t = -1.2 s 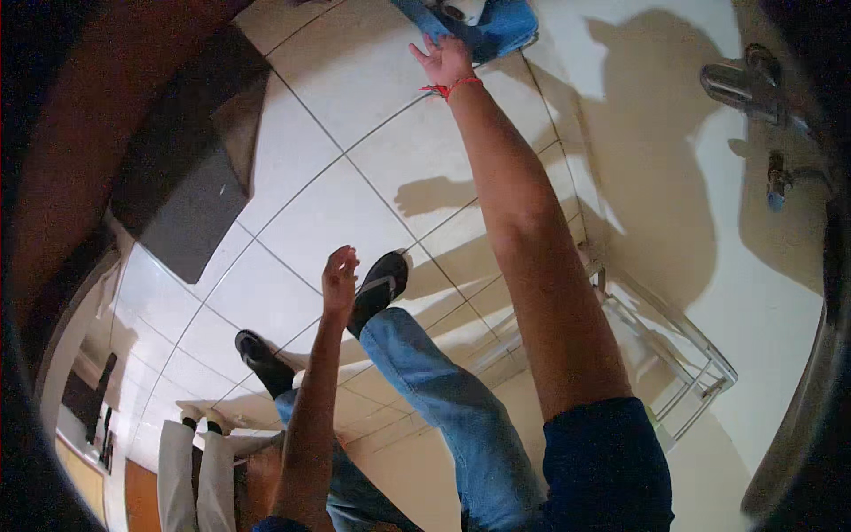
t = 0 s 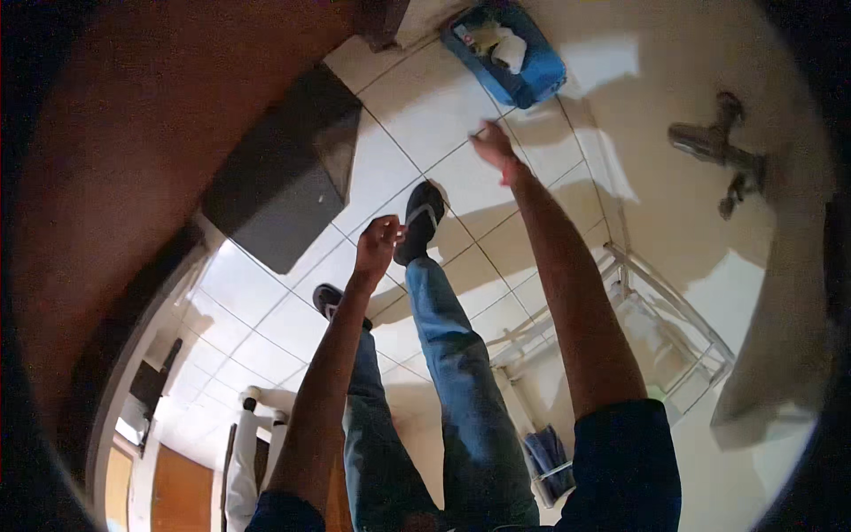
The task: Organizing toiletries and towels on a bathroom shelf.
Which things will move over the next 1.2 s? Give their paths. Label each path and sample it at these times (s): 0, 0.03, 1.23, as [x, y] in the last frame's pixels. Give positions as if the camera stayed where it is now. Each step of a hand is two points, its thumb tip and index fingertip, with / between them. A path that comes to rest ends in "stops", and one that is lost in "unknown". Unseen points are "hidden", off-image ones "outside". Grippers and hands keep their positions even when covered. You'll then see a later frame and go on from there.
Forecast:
left hand: [407, 219]/[410, 215] [414, 212]/[416, 210] [450, 161]/[451, 162]
right hand: [486, 138]/[501, 124] [486, 124]/[501, 108] [479, 79]/[482, 60]

